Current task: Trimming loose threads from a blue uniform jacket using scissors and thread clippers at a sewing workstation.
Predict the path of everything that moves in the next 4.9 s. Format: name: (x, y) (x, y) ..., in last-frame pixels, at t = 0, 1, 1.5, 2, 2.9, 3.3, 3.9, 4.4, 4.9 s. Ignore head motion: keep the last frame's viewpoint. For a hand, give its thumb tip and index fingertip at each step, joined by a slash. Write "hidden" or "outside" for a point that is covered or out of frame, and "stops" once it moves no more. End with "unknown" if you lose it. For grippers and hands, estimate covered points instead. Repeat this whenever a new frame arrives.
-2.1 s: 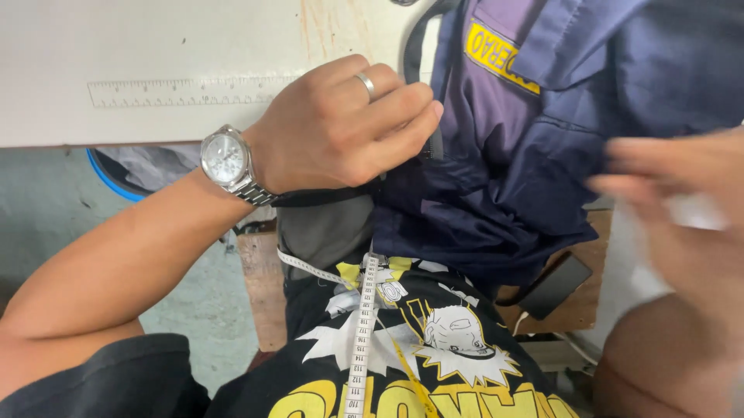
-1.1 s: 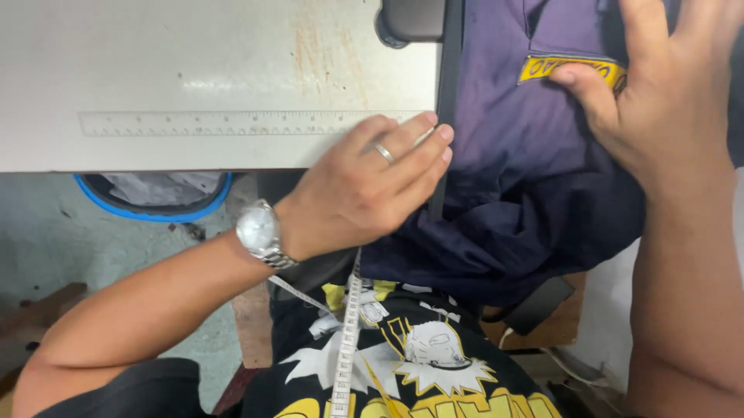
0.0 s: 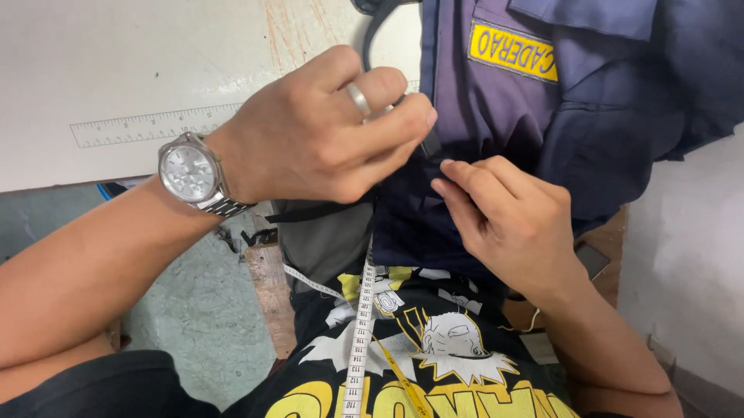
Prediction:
navy uniform jacket with yellow name tag: (552, 116) (548, 120) (544, 126) (545, 127) (588, 92) (598, 105) (568, 126) (556, 120) (547, 123)
black zipper strip: (370, 46) (371, 38) (367, 33) (373, 43) (380, 14) (375, 6) (399, 49) (376, 28) (388, 49)
left hand: (428, 125)/(397, 121) (434, 115)/(403, 120) (443, 120)/(403, 123) (434, 111)/(404, 123) (425, 105)/(405, 119) (417, 81)/(392, 120) (420, 108)/(410, 126) (405, 90)/(405, 104) (429, 107)/(416, 109)
right hand: (438, 178)/(447, 169) (435, 213)/(400, 168) (464, 157)/(433, 158) (440, 180)/(425, 192) (481, 122)/(484, 137) (483, 131)/(485, 146) (474, 172)/(476, 170) (442, 213)/(442, 188) (462, 145)/(428, 137)

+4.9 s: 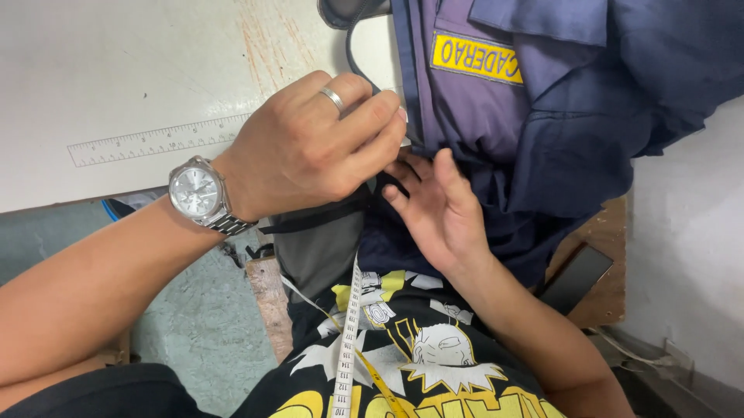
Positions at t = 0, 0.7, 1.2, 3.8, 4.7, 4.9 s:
navy uniform jacket with yellow name tag: (529, 128) (524, 126) (524, 127) (555, 119) (538, 113) (528, 112)
black zipper strip: (355, 64) (373, 69) (373, 72) (418, 105) stops
left hand: (398, 117)/(388, 119) (402, 122)/(394, 136) (399, 135)/(395, 139) (408, 180)/(407, 173) (408, 178)/(389, 141) (419, 182)/(421, 160)
right hand: (443, 152)/(411, 146) (425, 180)/(422, 198) (440, 169)/(421, 180) unknown

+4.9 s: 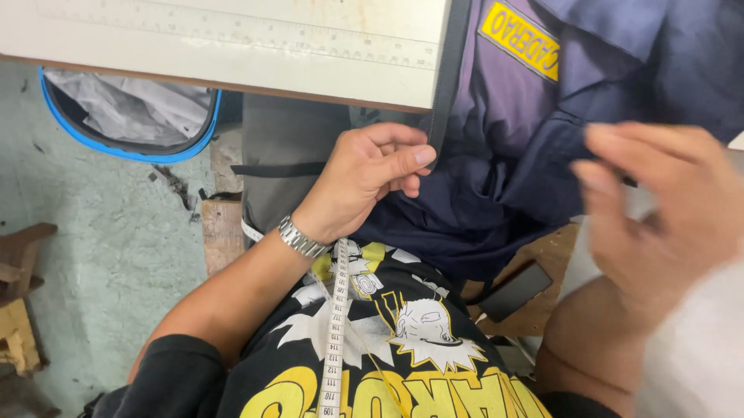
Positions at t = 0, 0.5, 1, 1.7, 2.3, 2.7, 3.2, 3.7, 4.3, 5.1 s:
navy uniform jacket with yellow name tag: (546, 116) (553, 95) (567, 101) (558, 106) (565, 111) (560, 107) (563, 104) (564, 104) (557, 110) (592, 80)
black zipper strip: (448, 75) (480, 71) (456, 85) (455, 85) (467, 82) (454, 83) (468, 77) (465, 71) (450, 82) (482, 1)
left hand: (426, 156)/(429, 138) (416, 143)/(406, 129) (427, 142)/(424, 131) (427, 163)/(434, 135) (426, 150)/(429, 143) (426, 156)/(427, 145) (433, 162)/(430, 148) (422, 161)/(419, 146) (423, 164)/(428, 152) (445, 74)/(478, 36)
right hand: (606, 155)/(604, 143) (497, 136)/(488, 137) (472, 141)/(451, 143) (467, 152)/(447, 147) (474, 172)/(471, 152) (454, 157)/(444, 148) (477, 167)/(472, 152) (473, 151)/(468, 147) (450, 157)/(440, 150) (478, 165)/(476, 151)

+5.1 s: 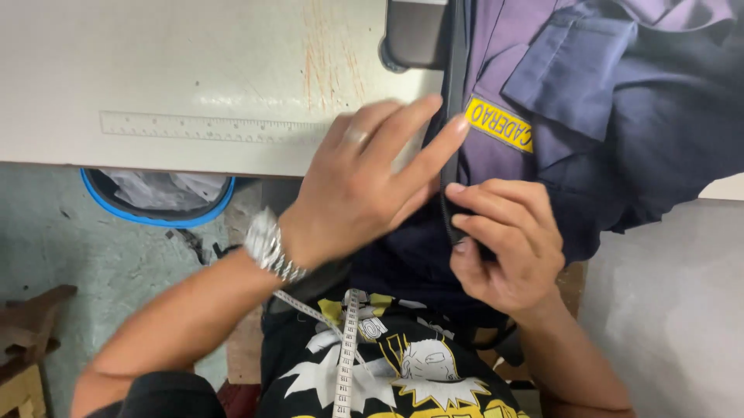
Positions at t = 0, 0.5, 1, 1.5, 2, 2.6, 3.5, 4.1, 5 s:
navy uniform jacket with yellow name tag: (552, 163) (573, 117) (576, 107) (572, 107) (572, 112) (577, 103) (540, 133) (561, 68) (568, 103)
black zipper strip: (453, 104) (448, 87) (447, 62) (444, 70) (443, 73) (446, 79) (440, 103) (444, 104) (441, 109)
left hand: (430, 158)/(453, 131) (448, 143)/(446, 116) (444, 134)/(441, 108) (438, 142)/(432, 108) (444, 141)/(433, 108) (448, 150)/(436, 116) (432, 152)/(433, 139) (439, 153)/(440, 148) (427, 198)/(417, 161)
right hand: (465, 235)/(463, 221) (515, 147)/(560, 80) (449, 132)/(456, 142) (454, 135)/(461, 136) (458, 139)/(459, 140) (466, 138)/(465, 122) (485, 125)/(513, 59) (468, 129)/(467, 119) (463, 137)/(449, 137)

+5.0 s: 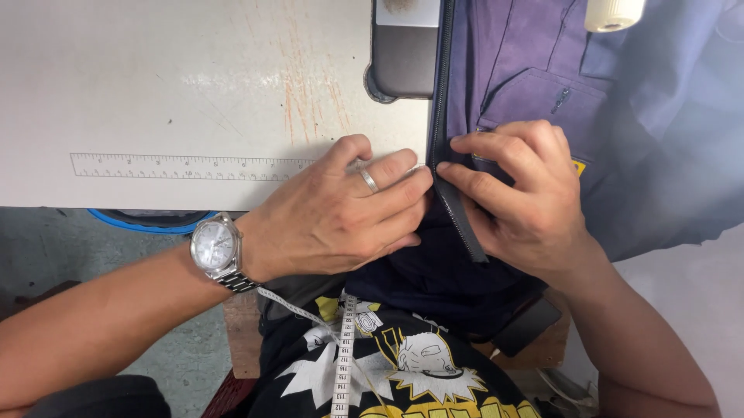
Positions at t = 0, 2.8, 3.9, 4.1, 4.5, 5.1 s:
navy uniform jacket with yellow name tag: (575, 139) (577, 143) (561, 147) (537, 146) (560, 153) (587, 160)
black zipper strip: (438, 139) (434, 123) (444, 102) (438, 129) (437, 124) (446, 111)
left hand: (424, 231)/(414, 195) (438, 165)/(438, 81) (431, 156)/(455, 38) (419, 238)/(417, 184) (437, 216)/(420, 205) (434, 136)/(439, 137)

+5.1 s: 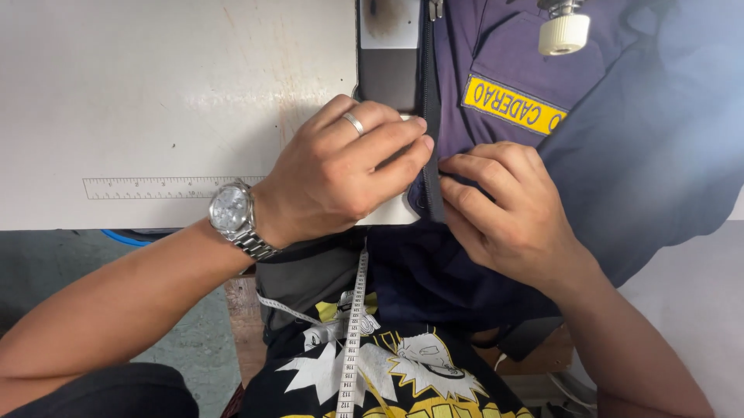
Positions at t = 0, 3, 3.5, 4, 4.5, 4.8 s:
navy uniform jacket with yellow name tag: (564, 157) (596, 153) (444, 218) (327, 187) (257, 201) (266, 203)
black zipper strip: (430, 116) (441, 122) (321, 156) (302, 24) (329, 76) hidden
left hand: (416, 140)/(422, 141) (485, 257)/(486, 214) (196, 367)/(208, 300) (217, 30)/outside (309, 89)/(307, 10) (311, 105)/(307, 78)

